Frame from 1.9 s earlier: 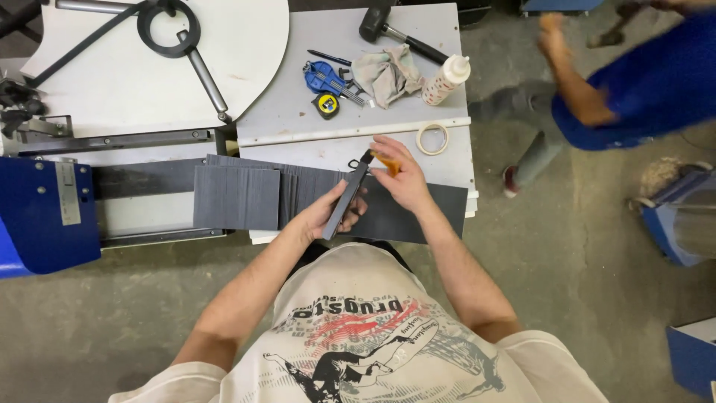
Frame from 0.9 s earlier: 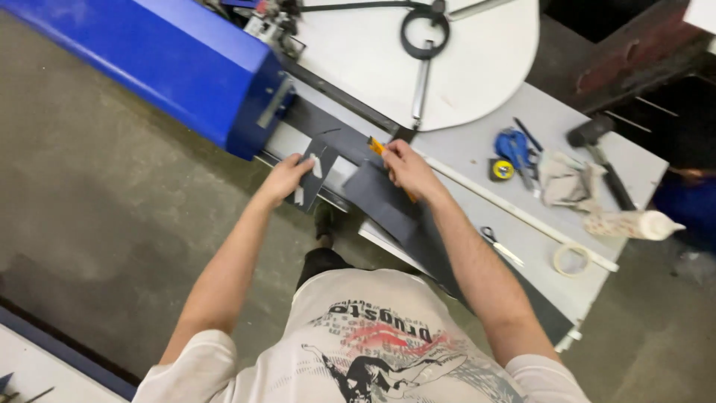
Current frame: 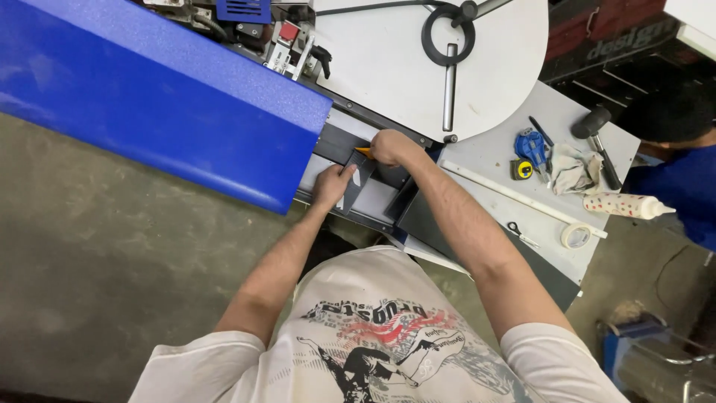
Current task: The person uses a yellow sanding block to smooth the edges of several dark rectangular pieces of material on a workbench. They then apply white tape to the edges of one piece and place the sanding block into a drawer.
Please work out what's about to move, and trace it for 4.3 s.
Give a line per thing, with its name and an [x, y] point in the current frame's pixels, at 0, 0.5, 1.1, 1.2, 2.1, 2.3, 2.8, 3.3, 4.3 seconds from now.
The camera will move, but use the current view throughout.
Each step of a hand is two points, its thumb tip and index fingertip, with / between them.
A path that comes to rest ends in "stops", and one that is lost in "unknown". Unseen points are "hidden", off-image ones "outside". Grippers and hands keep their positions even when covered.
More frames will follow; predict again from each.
dark rectangular board: [352, 182] [353, 181] [350, 189] [352, 189] [385, 191] [370, 194] [352, 185] [352, 186] [369, 197]
yellow scraper tool: [368, 152] [365, 151] [369, 155] [376, 157] [433, 172] [419, 163] [379, 158] [365, 152] [414, 192]
left hand: [354, 166]/[346, 180] [353, 165]/[345, 178] [350, 174]/[343, 186] [349, 178]/[345, 185] [402, 198]/[385, 146] [378, 189]/[380, 179] [361, 170]/[355, 178] [358, 171]/[352, 178] [369, 180]/[362, 154]
right hand: [373, 147]/[374, 152] [364, 148]/[376, 148] [374, 156]/[378, 163] [382, 163]/[384, 155] [411, 177]/[420, 170] [405, 159]/[406, 165] [385, 156]/[382, 161] [369, 148]/[372, 156] [396, 197]/[405, 177]

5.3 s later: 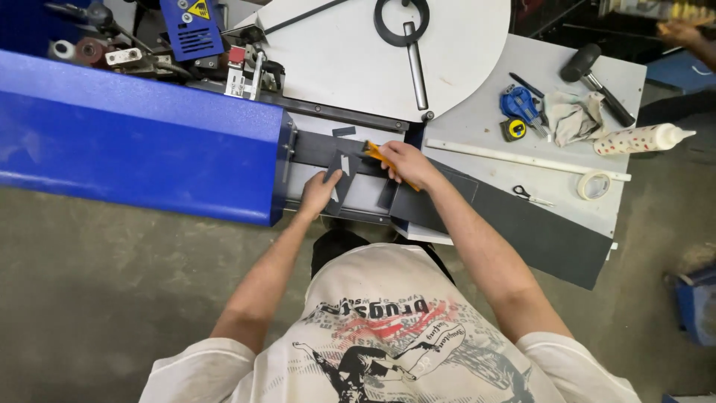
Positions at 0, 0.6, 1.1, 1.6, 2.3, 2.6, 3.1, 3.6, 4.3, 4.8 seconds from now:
dark rectangular board: [340, 181] [344, 181] [344, 184] [334, 191] [338, 183] [343, 182] [343, 182] [342, 185] [336, 173] [364, 185]
yellow scraper tool: [379, 156] [353, 149] [363, 147] [376, 144] [368, 143] [352, 148] [342, 149] [352, 156] [370, 169] [401, 173]
white tape strip: hidden hidden hidden hidden hidden hidden hidden hidden [340, 153] [366, 170]
white tape strip: hidden hidden hidden hidden hidden hidden hidden hidden [336, 190] [362, 202]
left hand: [340, 169]/[335, 181] [347, 173]/[336, 185] [345, 172]/[337, 187] [337, 184]/[342, 176] [340, 169]/[336, 184] [341, 172]/[337, 183] [340, 169]/[336, 181] [341, 171]/[336, 183] [332, 167]/[323, 137] [347, 188]/[340, 139]
right hand: [380, 148]/[378, 154] [354, 145]/[359, 153] [344, 148]/[357, 154] [364, 156]/[368, 150] [358, 151]/[368, 147] [349, 148]/[356, 154] [343, 150]/[350, 155] [332, 148]/[342, 153] [363, 184]/[370, 156] [382, 177]/[393, 145]

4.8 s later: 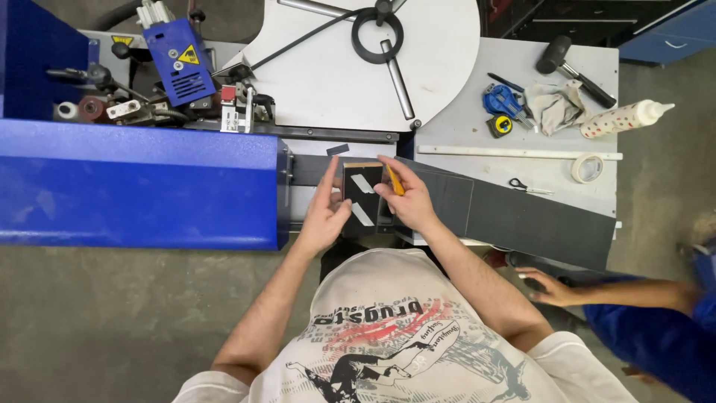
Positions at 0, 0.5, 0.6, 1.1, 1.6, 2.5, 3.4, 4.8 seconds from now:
dark rectangular board: [361, 198] [380, 220] [379, 217] [377, 237] [292, 273] [205, 198] [302, 185] [513, 241]
yellow scraper tool: [395, 181] [409, 191] [410, 190] [410, 211] [336, 209] [331, 205] stops
white tape strip: [361, 184] [382, 203] [380, 200] [382, 213] [295, 247] [216, 175] [317, 170] [527, 227]
white tape strip: [361, 214] [385, 233] [382, 231] [374, 249] [293, 287] [202, 217] [288, 202] [510, 257]
left hand: [345, 203]/[332, 158] [359, 191]/[361, 186] [357, 190]/[355, 185] [365, 235]/[364, 218] [297, 277]/[293, 266] [207, 206]/[209, 194] [298, 194]/[306, 179] [521, 232]/[514, 211]
right hand: [377, 188]/[383, 157] [391, 197]/[390, 175] [391, 194]/[391, 173] [398, 212]/[400, 192] [332, 219]/[343, 204] [331, 140]/[339, 141] [331, 241]/[324, 243] [535, 218]/[536, 217]

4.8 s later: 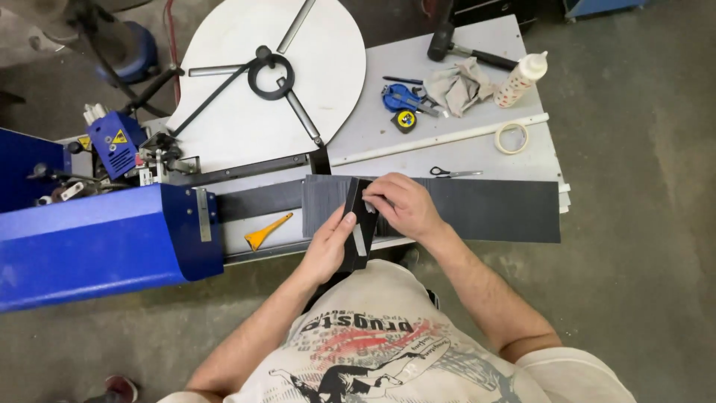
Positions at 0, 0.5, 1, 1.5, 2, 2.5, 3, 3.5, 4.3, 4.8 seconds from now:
dark rectangular board: [358, 223] [340, 238] [332, 226] [344, 188] [345, 194] [343, 200] [343, 198] [354, 206] [358, 202] [339, 197]
white tape strip: [369, 206] [351, 222] [342, 208] [347, 199] [353, 190] [359, 181] hidden hidden hidden hidden
white tape strip: [359, 240] [341, 255] [334, 249] [340, 236] [345, 224] [350, 212] [350, 210] [364, 228] [369, 225] [365, 221]
left hand: [353, 212]/[359, 194] [333, 229]/[346, 210] [327, 225]/[333, 199] [353, 206]/[332, 173] [348, 205]/[336, 177] [323, 196]/[339, 178] [314, 198]/[331, 183] [327, 209]/[340, 193] [328, 208]/[340, 196] [341, 214]/[320, 181]
right hand: [366, 195]/[365, 194] [348, 209]/[345, 209] [342, 202]/[346, 197] [357, 168]/[355, 178] [354, 171]/[356, 177] [371, 175]/[374, 179] [376, 200]/[366, 204] [350, 216]/[342, 219] [350, 216]/[350, 215] [356, 210]/[355, 207]

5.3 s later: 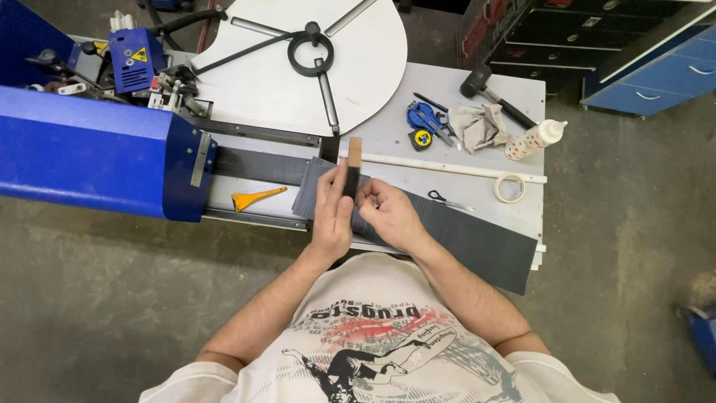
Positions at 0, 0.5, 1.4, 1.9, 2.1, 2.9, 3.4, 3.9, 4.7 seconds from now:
dark rectangular board: [352, 181] [349, 183] [339, 183] [342, 202] [348, 206] [345, 219] [338, 210] [340, 206] [345, 207]
white tape strip: [358, 207] [357, 200] [409, 207] hidden hidden hidden hidden hidden hidden
white tape strip: hidden hidden hidden [350, 173] [356, 174] [374, 185] [399, 196] [388, 198] hidden
left hand: [344, 198]/[343, 163] [333, 186]/[347, 160] [340, 183]/[336, 159] [334, 178]/[362, 188] [336, 185]/[362, 202] [346, 192]/[362, 217] [331, 178]/[364, 200] [333, 176]/[364, 193] [338, 177]/[365, 194]
right hand: [360, 200]/[357, 200] [360, 193]/[357, 202] [400, 198]/[404, 200] [368, 191]/[365, 183] [363, 190]/[361, 181] [384, 182]/[387, 186] [399, 197]/[392, 206] [388, 196]/[384, 205] [371, 196]/[372, 185]

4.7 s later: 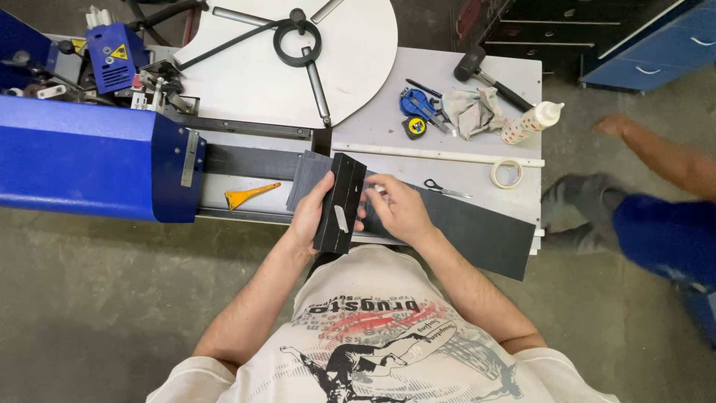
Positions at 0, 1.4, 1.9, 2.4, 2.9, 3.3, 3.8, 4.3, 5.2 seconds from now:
dark rectangular board: [340, 204] [344, 215] [346, 217] [343, 209] [347, 221] [342, 212] [343, 203] stops
left hand: [331, 173]/[360, 190] [339, 188]/[363, 211] [346, 188]/[364, 208] [336, 182]/[360, 198] [349, 193]/[367, 200] [334, 184]/[362, 202] [337, 167]/[348, 192] [343, 166]/[348, 195] [350, 169]/[351, 200]
right hand: [367, 192]/[367, 180] [383, 190]/[382, 184] [365, 181]/[364, 177] [382, 181]/[376, 176] [371, 178]/[369, 178] [390, 174]/[382, 170] [347, 212]/[343, 207] [349, 209]/[345, 208] [351, 211]/[348, 211]

